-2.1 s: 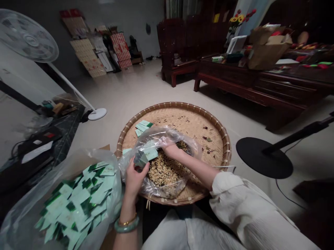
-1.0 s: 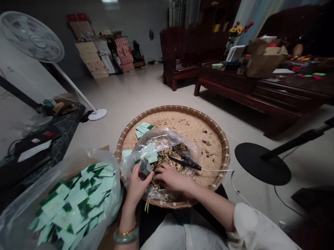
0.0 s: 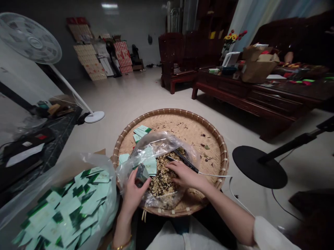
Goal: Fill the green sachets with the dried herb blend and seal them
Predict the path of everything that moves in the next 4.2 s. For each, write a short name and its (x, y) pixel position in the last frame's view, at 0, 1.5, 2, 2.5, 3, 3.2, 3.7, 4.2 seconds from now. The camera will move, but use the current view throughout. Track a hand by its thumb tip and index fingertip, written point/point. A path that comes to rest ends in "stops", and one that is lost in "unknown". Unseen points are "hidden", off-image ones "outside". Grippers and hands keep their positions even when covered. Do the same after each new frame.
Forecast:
right hand: (174, 181)/(164, 168) (162, 187)/(156, 178) (170, 178)/(163, 176) (168, 179)/(162, 178) (171, 180)/(163, 172) (172, 193)/(167, 170) (162, 186)/(158, 178) (169, 179)/(164, 177)

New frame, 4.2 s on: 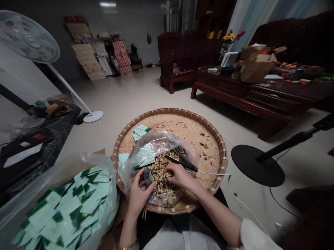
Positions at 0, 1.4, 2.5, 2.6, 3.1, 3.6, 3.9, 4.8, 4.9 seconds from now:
green sachet: (148, 177) (160, 173) (159, 172) (159, 172) stops
left hand: (153, 181)/(146, 169) (161, 177)/(159, 165) (160, 177)/(157, 168) stops
right hand: (169, 178)/(164, 175) (167, 166)/(159, 166) (164, 165)/(155, 162) (166, 169)/(156, 162) (164, 170)/(155, 154) (166, 167)/(160, 165) (165, 171)/(159, 171) (164, 179)/(157, 170) (164, 179)/(158, 173)

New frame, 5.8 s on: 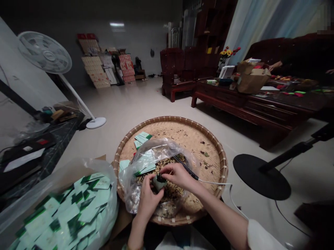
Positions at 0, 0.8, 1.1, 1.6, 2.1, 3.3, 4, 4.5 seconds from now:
green sachet: (159, 183) (157, 182) (158, 182) (162, 177) (166, 183) (167, 191) (161, 185) (161, 180)
left hand: (160, 188)/(156, 176) (160, 187)/(155, 176) (160, 187)/(155, 176) (160, 190)/(154, 173) (162, 189)/(160, 186) (164, 192)/(162, 189) (154, 191)/(153, 186) (164, 193)/(159, 187)
right hand: (163, 175)/(158, 174) (161, 178)/(156, 175) (160, 179)/(157, 179) (168, 175)/(173, 181) (170, 192)/(171, 192) (180, 195)/(176, 193) (178, 179)/(175, 180) (169, 183)/(167, 168)

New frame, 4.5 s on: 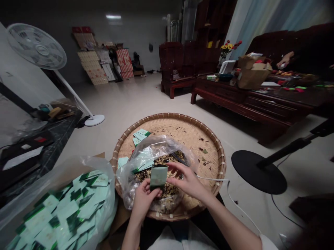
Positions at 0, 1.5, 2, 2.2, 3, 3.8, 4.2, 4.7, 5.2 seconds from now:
green sachet: (159, 177) (161, 192) (165, 193) (164, 190) (156, 187) (163, 192) (163, 192) (162, 188) (161, 188)
black handheld heat sealer: (184, 166) (184, 166) (184, 166) (184, 166) (179, 161) (171, 173) (169, 173) (174, 166) (172, 167)
left hand: (162, 189)/(156, 183) (168, 197)/(167, 190) (168, 186)/(168, 183) (171, 189)/(168, 184) (165, 186)/(161, 183) (161, 178)/(166, 183) (160, 178)/(165, 187) (163, 180)/(166, 185) (160, 178)/(162, 187)
right hand: (166, 179)/(165, 164) (167, 190)/(165, 193) (166, 179)/(170, 183) (170, 171)/(170, 176) (180, 167)/(176, 157) (174, 178)/(170, 173) (171, 177)/(168, 176) (174, 169)/(173, 172) (172, 171)/(171, 174)

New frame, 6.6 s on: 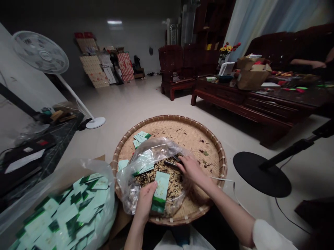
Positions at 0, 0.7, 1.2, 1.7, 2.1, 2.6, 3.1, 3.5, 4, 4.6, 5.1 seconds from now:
green sachet: (160, 192) (88, 190) hidden hidden hidden hidden hidden hidden hidden hidden hidden
green sachet: hidden hidden hidden hidden (162, 193) (163, 185) (166, 194) (165, 192) (165, 191) (143, 188) (144, 191)
black handheld heat sealer: (175, 164) (170, 166) (176, 170) (182, 170) stops
left hand: (159, 181)/(163, 188) (93, 196)/(112, 179) (146, 165)/(144, 159) unknown
right hand: (176, 164)/(176, 162) (173, 163)/(170, 173) (172, 171)/(169, 166) (169, 178)/(165, 172) (166, 180)/(161, 167) (169, 180)/(168, 183) (170, 191)/(169, 198) (171, 187)/(163, 191) (165, 189)/(161, 195) (162, 200)/(156, 172) (164, 200)/(152, 187)

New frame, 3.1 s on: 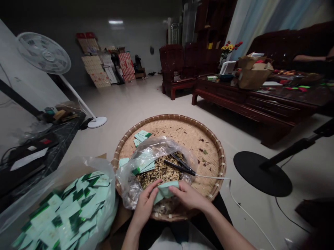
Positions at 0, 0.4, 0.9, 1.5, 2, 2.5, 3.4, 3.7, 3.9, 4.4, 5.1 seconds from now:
green sachet: (165, 190) (164, 188) (164, 188) (143, 185) (144, 188) (148, 186) (154, 183) (155, 180) (156, 181) stops
left hand: (157, 188)/(161, 180) (150, 190)/(150, 173) (159, 195)/(163, 179) (148, 187)/(146, 180) (148, 191)/(144, 180) unknown
right hand: (169, 187)/(168, 195) (170, 183)/(163, 188) (164, 185)/(160, 192) (162, 196)/(156, 170) (163, 197)/(152, 184) (165, 185)/(162, 183) (171, 165)/(169, 164) (170, 161)/(168, 161) (168, 162)/(166, 161) (160, 170)/(158, 166) (164, 178)/(154, 172)

